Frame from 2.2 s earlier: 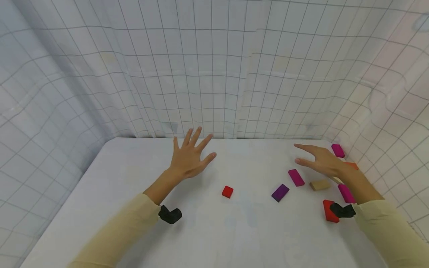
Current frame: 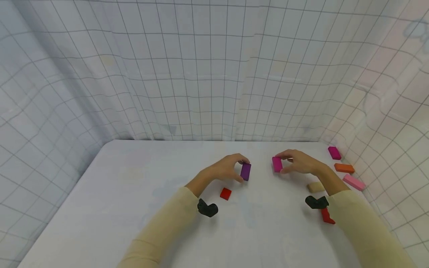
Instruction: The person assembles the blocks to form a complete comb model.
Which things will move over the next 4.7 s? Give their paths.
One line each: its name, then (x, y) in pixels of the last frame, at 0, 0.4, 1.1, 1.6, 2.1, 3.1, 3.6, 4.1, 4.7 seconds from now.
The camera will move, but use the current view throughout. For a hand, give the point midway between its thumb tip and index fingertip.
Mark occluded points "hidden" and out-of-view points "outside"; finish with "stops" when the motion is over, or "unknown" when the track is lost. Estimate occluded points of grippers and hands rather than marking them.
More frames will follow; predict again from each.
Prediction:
purple rectangular block: (245, 171) (226, 165) (209, 164) (216, 166) (215, 165) (217, 162) stops
magenta rectangular block: (277, 165) (261, 156) (233, 154) (224, 152) (220, 153) (218, 150) stops
left hand: (240, 172) (220, 165) (204, 164) (210, 166) (206, 166) (208, 163) (209, 163) (208, 159) (211, 155)
right hand: (271, 164) (255, 156) (226, 154) (217, 152) (216, 150) (213, 147) (214, 147) (214, 146) (226, 143)

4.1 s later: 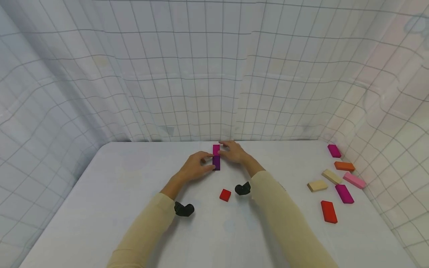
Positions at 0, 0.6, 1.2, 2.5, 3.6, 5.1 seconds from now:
red rectangular block: (328, 211) (328, 211) (328, 211) (328, 211) (329, 210) (269, 175)
right hand: (212, 146) (225, 144) (241, 143) (280, 169) (317, 213) (260, 176)

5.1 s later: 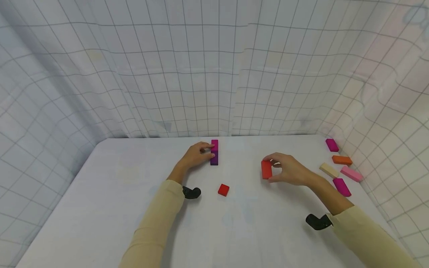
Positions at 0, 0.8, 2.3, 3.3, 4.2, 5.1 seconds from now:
red rectangular block: (267, 169) (243, 168) (215, 173) stops
small red square block: (223, 190) (223, 190) (223, 190) (223, 190) (223, 190) (216, 183)
right hand: (258, 171) (234, 169) (208, 174) (208, 171) (219, 189) (212, 185)

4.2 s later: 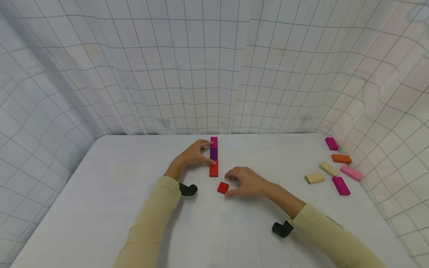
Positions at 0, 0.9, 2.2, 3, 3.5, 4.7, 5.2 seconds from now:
small red square block: (223, 188) (215, 181) stops
right hand: (218, 187) (211, 183) (208, 182) (211, 180) (227, 175) (294, 170) (302, 176)

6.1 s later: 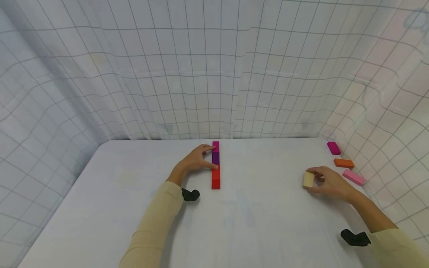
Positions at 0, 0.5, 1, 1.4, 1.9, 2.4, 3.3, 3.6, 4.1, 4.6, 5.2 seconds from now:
plain wooden block: (308, 179) (291, 177) (274, 178) (261, 180) (243, 185) (228, 194) (218, 200) stops
right hand: (299, 181) (283, 178) (266, 179) (254, 181) (235, 186) (220, 195) (210, 203) (210, 202) (209, 201) (209, 201) (218, 198)

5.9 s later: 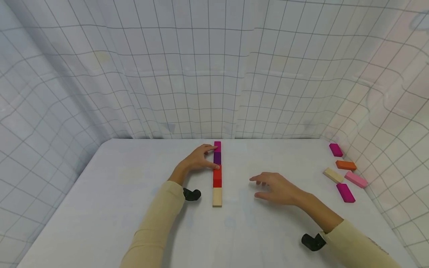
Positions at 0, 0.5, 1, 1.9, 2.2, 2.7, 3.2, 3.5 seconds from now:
magenta rectangular block: (345, 193) (345, 193) (345, 192) (345, 191) (345, 190) (340, 187) (320, 182) (309, 181)
right hand: (245, 188) (275, 183) (307, 182) (333, 189) (335, 189) (328, 187) (308, 182) (297, 181)

